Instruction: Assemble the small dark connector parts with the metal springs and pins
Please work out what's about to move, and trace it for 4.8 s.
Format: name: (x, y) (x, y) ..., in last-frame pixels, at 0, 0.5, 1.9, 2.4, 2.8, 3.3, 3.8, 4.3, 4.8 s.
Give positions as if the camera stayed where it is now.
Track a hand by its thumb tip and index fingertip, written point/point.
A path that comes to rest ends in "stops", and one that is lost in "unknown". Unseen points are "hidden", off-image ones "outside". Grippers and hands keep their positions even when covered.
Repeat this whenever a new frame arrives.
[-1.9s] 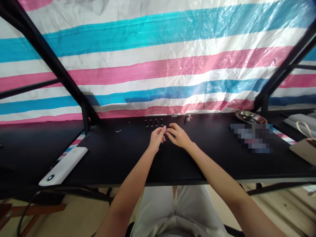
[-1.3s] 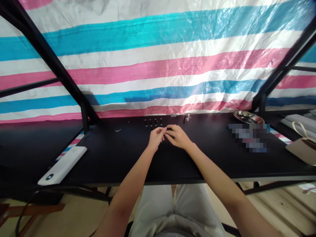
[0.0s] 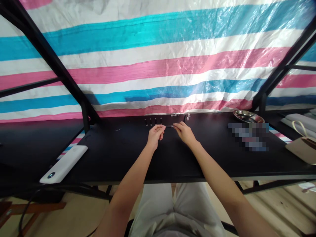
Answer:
small dark cylindrical connector: (168, 127) (170, 127) (172, 129) (172, 129) (172, 129) (172, 130) (172, 124) (167, 121) (167, 121)
right hand: (175, 127)/(172, 125) (177, 126)/(173, 123) (176, 131)/(173, 117) (175, 132)/(173, 117) (175, 132)/(172, 118) (171, 132)/(168, 128) (169, 126)/(168, 124) (166, 123)/(167, 124) (166, 124)/(167, 125)

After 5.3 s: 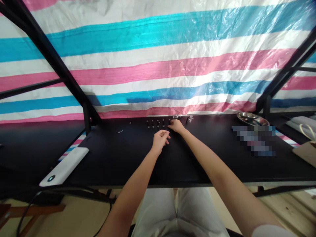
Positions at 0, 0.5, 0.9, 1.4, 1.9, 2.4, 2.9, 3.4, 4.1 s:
small dark cylindrical connector: (187, 120) (187, 120) (187, 120) (187, 120) (187, 118) (181, 125) (177, 135) (177, 132) (179, 134)
left hand: (169, 132)/(169, 134) (169, 132)/(169, 134) (170, 134)/(171, 136) (172, 137)/(173, 139) (173, 138)/(174, 140) (173, 136)/(174, 134) (175, 137)/(177, 132) (173, 132)/(172, 130) (178, 137)/(175, 134)
right hand: (169, 127)/(170, 126) (171, 128)/(171, 126) (184, 133)/(185, 131) (189, 124)/(193, 119) (186, 120)/(188, 122) (180, 127)/(179, 128) (180, 135)/(175, 134) (182, 133)/(178, 126) (183, 135)/(178, 128)

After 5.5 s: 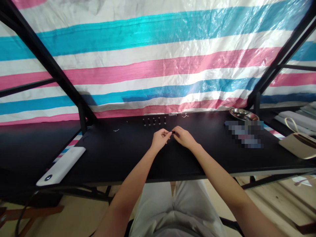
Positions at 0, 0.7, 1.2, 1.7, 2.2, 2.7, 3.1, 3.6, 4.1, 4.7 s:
small dark cylindrical connector: (173, 133) (174, 123) (169, 119) stops
right hand: (174, 134)/(172, 133) (172, 126)/(173, 125) (169, 122)/(170, 122) (169, 124)/(170, 122) (194, 124)/(192, 120) (223, 125)/(222, 124) (203, 126)/(202, 121) (198, 129)/(197, 125) (197, 129)/(197, 123) (173, 127)/(172, 119)

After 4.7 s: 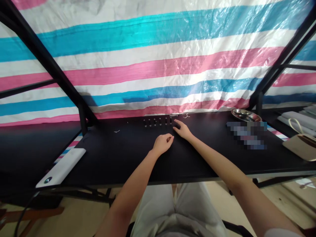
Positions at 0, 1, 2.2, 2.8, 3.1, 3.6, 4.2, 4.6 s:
small dark cylindrical connector: (171, 121) (172, 126) (170, 126) (170, 124) (169, 126) (167, 127) (168, 130) (168, 132)
left hand: (173, 138)/(172, 142) (171, 132)/(171, 133) (169, 128)/(168, 129) (164, 126)/(164, 129) (170, 130)/(169, 133) (169, 129)/(168, 130) (167, 131)/(169, 130) (167, 132)/(170, 133)
right hand: (175, 127)/(174, 120) (176, 126)/(174, 123) (174, 126)/(172, 125) (178, 123)/(176, 123) (175, 125)/(173, 124) (171, 130)/(170, 129) (170, 133)/(169, 133) (169, 134)/(169, 135)

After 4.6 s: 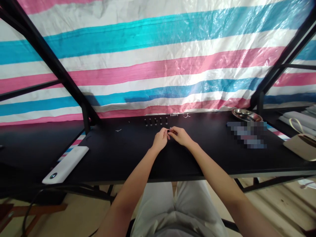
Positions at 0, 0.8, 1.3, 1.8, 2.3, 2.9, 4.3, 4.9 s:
small dark cylindrical connector: (166, 120) (166, 120) (166, 120) (166, 120) (166, 120) (166, 120) (166, 119) (169, 127)
small dark cylindrical connector: (168, 131) (183, 118) stops
right hand: (169, 133)/(169, 134) (185, 118)/(186, 119) (183, 117)/(183, 117) (182, 117)/(183, 117) (185, 119)/(185, 120) (184, 119)/(185, 119) (166, 122)/(166, 120) (174, 128)/(167, 125)

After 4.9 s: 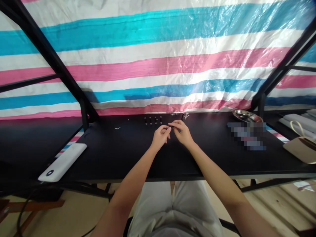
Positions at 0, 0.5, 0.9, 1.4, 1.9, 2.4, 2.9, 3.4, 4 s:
left hand: (171, 128)/(170, 130) (168, 128)/(168, 126) (168, 128)/(168, 126) (167, 128)/(167, 126) (166, 128)/(167, 128) (165, 126)/(165, 134) (165, 125)/(163, 133) stops
right hand: (174, 128)/(168, 125) (178, 123)/(175, 124) (175, 123)/(175, 125) (174, 124)/(175, 126) (174, 125)/(175, 126) (174, 126)/(174, 127) (174, 127)/(173, 127) (174, 128)/(172, 128) (172, 130)/(170, 127)

